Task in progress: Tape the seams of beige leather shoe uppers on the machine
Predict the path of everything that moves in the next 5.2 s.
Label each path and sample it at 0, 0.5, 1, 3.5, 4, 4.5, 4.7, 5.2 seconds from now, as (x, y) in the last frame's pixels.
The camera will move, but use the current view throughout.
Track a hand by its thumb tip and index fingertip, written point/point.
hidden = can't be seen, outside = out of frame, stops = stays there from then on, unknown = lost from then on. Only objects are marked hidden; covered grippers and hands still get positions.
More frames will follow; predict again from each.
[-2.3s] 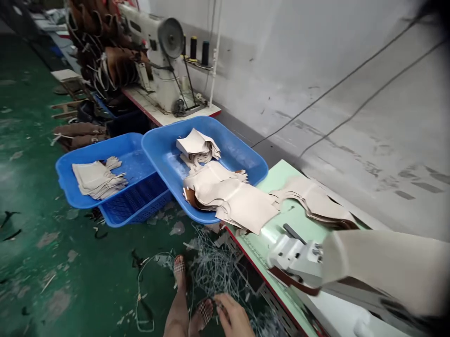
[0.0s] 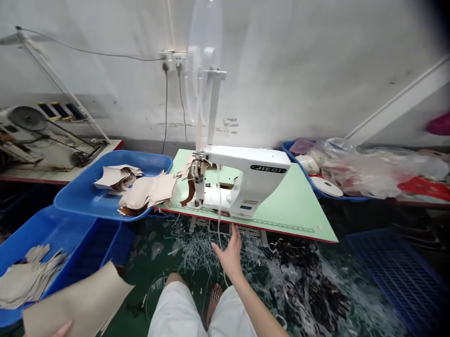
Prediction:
beige leather shoe upper: (193, 168) (193, 168) (193, 168) (196, 136) (189, 131) (196, 146) (195, 143) (191, 142)
beige leather shoe upper: hidden hidden (177, 203) (198, 161) stops
beige leather shoe upper: hidden hidden hidden (159, 152) (159, 152) (159, 152) (159, 152) (157, 165)

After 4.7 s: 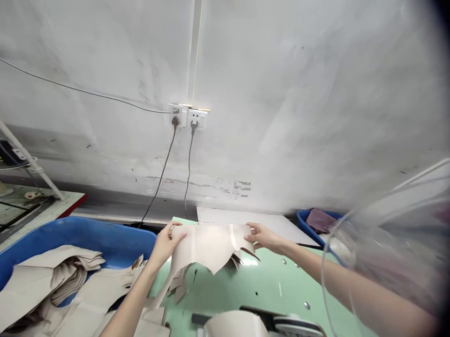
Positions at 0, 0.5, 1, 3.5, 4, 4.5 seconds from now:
beige leather shoe upper: (210, 245) (206, 254) (206, 254) (206, 254) hidden hidden
beige leather shoe upper: (236, 326) (236, 326) (236, 326) (228, 269) (222, 261) (209, 252)
beige leather shoe upper: (148, 325) outside outside outside stops
left hand: (188, 234)/(184, 228) outside/(166, 321) outside (254, 248)/(251, 254) (228, 254)/(222, 246) (169, 247)/(174, 239)
right hand: (242, 237)/(243, 234) (267, 249)/(260, 239) outside (246, 297)/(251, 298) unknown

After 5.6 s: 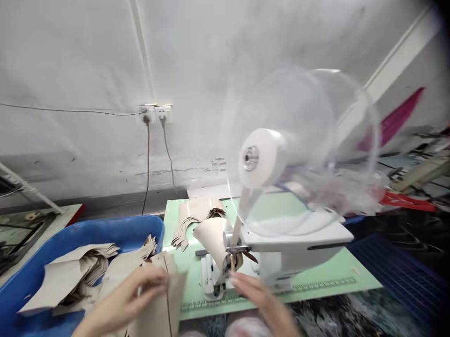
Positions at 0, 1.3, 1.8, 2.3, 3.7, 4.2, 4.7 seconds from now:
beige leather shoe upper: (213, 241) (213, 241) (209, 219) (205, 200) (199, 209) stops
beige leather shoe upper: hidden hidden hidden hidden (164, 277) (153, 293) (157, 294)
right hand: (247, 324)/(237, 292) (276, 261)/(266, 244) unknown

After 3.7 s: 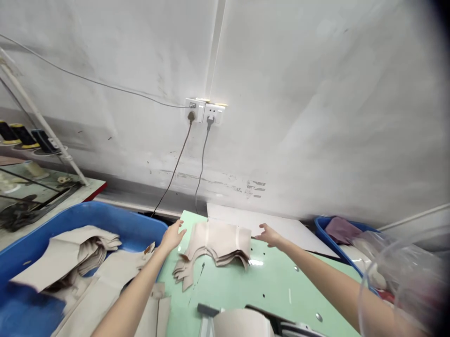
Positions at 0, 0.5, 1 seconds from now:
beige leather shoe upper: (151, 316) (133, 336) outside
left hand: (189, 226)/(187, 223) (157, 299)/(162, 292) (160, 304)/(153, 300)
right hand: (251, 232)/(256, 224) outside outside

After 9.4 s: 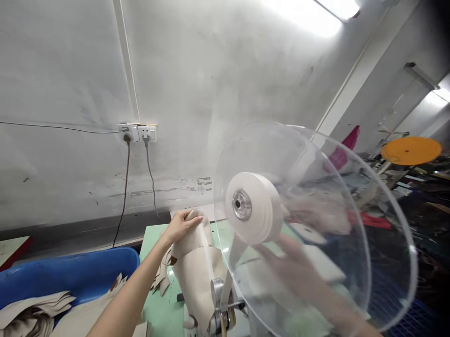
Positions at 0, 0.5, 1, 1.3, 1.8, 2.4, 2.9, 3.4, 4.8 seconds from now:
beige leather shoe upper: (190, 232) (187, 236) (187, 257) (182, 236) (181, 237) (181, 237) (181, 237) (181, 237) hidden
beige leather shoe upper: (199, 281) (199, 281) (199, 281) (199, 281) (199, 281) (199, 281) (199, 281) (199, 281) (189, 242)
beige leather shoe upper: hidden hidden hidden hidden outside outside outside outside (201, 291)
left hand: (203, 216)/(195, 224) (204, 214)/(193, 223) (159, 280)/(162, 281) (149, 244)/(153, 237) (150, 272)/(153, 273) (138, 329)/(139, 332) (135, 326)/(132, 329) outside (201, 227)/(196, 232)

